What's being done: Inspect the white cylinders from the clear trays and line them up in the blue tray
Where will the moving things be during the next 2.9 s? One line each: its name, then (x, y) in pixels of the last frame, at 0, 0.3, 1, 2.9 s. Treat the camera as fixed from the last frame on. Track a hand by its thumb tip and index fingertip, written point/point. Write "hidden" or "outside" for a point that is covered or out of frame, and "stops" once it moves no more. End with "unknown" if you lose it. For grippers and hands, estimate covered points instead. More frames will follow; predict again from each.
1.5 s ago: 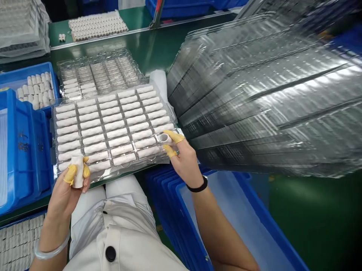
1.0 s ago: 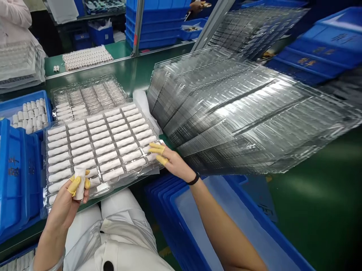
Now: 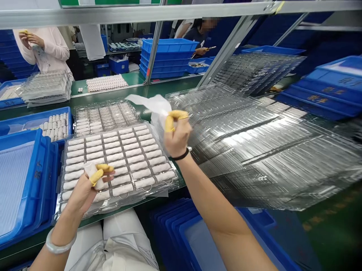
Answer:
white cylinder: (94, 175) (85, 160) (62, 165) (56, 138)
thin white foam sheet: (156, 111) (131, 141) (122, 164) (114, 171)
left hand: (103, 168)/(106, 167) (98, 154)/(95, 148) (65, 168)/(57, 162) (63, 140)/(58, 140)
right hand: (167, 120)/(160, 117) (102, 186)/(102, 184) (141, 140)/(145, 132) (147, 139)/(147, 132)

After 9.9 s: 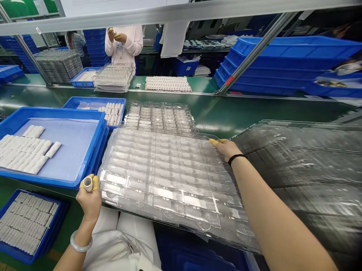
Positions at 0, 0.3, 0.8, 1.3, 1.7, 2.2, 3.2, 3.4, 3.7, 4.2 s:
white cylinder: (88, 184) (89, 206) (88, 195) (89, 197) (81, 194) (104, 187) (65, 176) (68, 175) (75, 172) (81, 167)
clear plastic tray: (173, 177) (168, 179) (166, 178) (164, 175) (167, 166) stops
left hand: (95, 177)/(91, 176) (98, 196)/(94, 189) (96, 187)/(92, 181) (97, 191)/(93, 183) (90, 194)/(94, 189) (96, 183)/(113, 174) (53, 171)/(62, 157) (55, 171)/(65, 157) (59, 168)/(65, 156) (68, 165)/(70, 153)
right hand: (207, 140)/(211, 139) (211, 147)/(213, 147) (209, 149)/(210, 149) (206, 147)/(211, 147) (185, 156)/(184, 150) (106, 188)/(100, 197) (68, 174)/(62, 179) (57, 182)/(69, 176) (69, 181)/(80, 172) (78, 172)/(85, 165)

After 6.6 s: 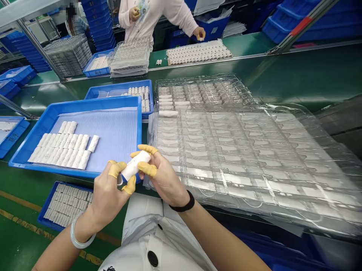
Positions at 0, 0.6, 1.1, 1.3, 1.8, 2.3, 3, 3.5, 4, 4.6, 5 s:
white cylinder: (137, 163) (148, 169) (146, 173) (144, 175) (145, 177) (146, 178) (150, 174) (148, 173) (148, 173) (146, 174) (151, 181)
white cylinder: (120, 181) (119, 188) (116, 172) (118, 173) (125, 175) (127, 176) (123, 178) (126, 173) stops
left hand: (129, 174)/(127, 169) (120, 181)/(120, 168) (117, 176)/(113, 160) (123, 179)/(119, 164) (126, 180)/(115, 156) (128, 182)/(128, 165) (116, 165)/(122, 166) (116, 169)/(123, 161) (116, 169)/(123, 160) (118, 167)/(123, 163) (117, 163)/(123, 162)
right hand: (137, 161)/(139, 149) (134, 173)/(136, 163) (133, 172)/(130, 162) (132, 173)/(128, 162) (132, 175)/(129, 165) (134, 176)/(131, 166) (144, 156)/(134, 165) (144, 159)/(136, 169) (143, 156)/(136, 169) (144, 155)/(133, 164) (134, 163)/(133, 161)

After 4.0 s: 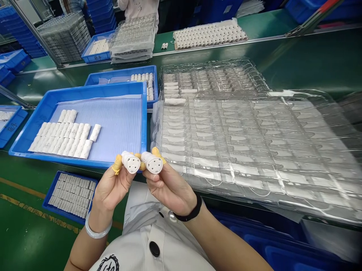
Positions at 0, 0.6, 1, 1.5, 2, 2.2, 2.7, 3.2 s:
white cylinder: (152, 163) (151, 164) (156, 171) (152, 168) (154, 166) (152, 163) stops
white cylinder: (130, 162) (131, 162) (131, 163) (123, 167) (126, 164) (127, 163) (125, 162) (124, 161)
left hand: (120, 158)/(127, 149) (122, 157)/(127, 152) (122, 152)/(128, 151) (118, 147)/(136, 145) (122, 149)/(135, 145) (121, 149)/(133, 145) (118, 148)/(137, 146) (119, 145)/(136, 145)
right hand: (150, 145)/(143, 158) (152, 143)/(139, 153) (142, 151)/(139, 150) (149, 150)/(142, 163) (155, 142)/(138, 150) (153, 144)/(137, 151) (159, 140)/(136, 148) (157, 142)/(134, 147)

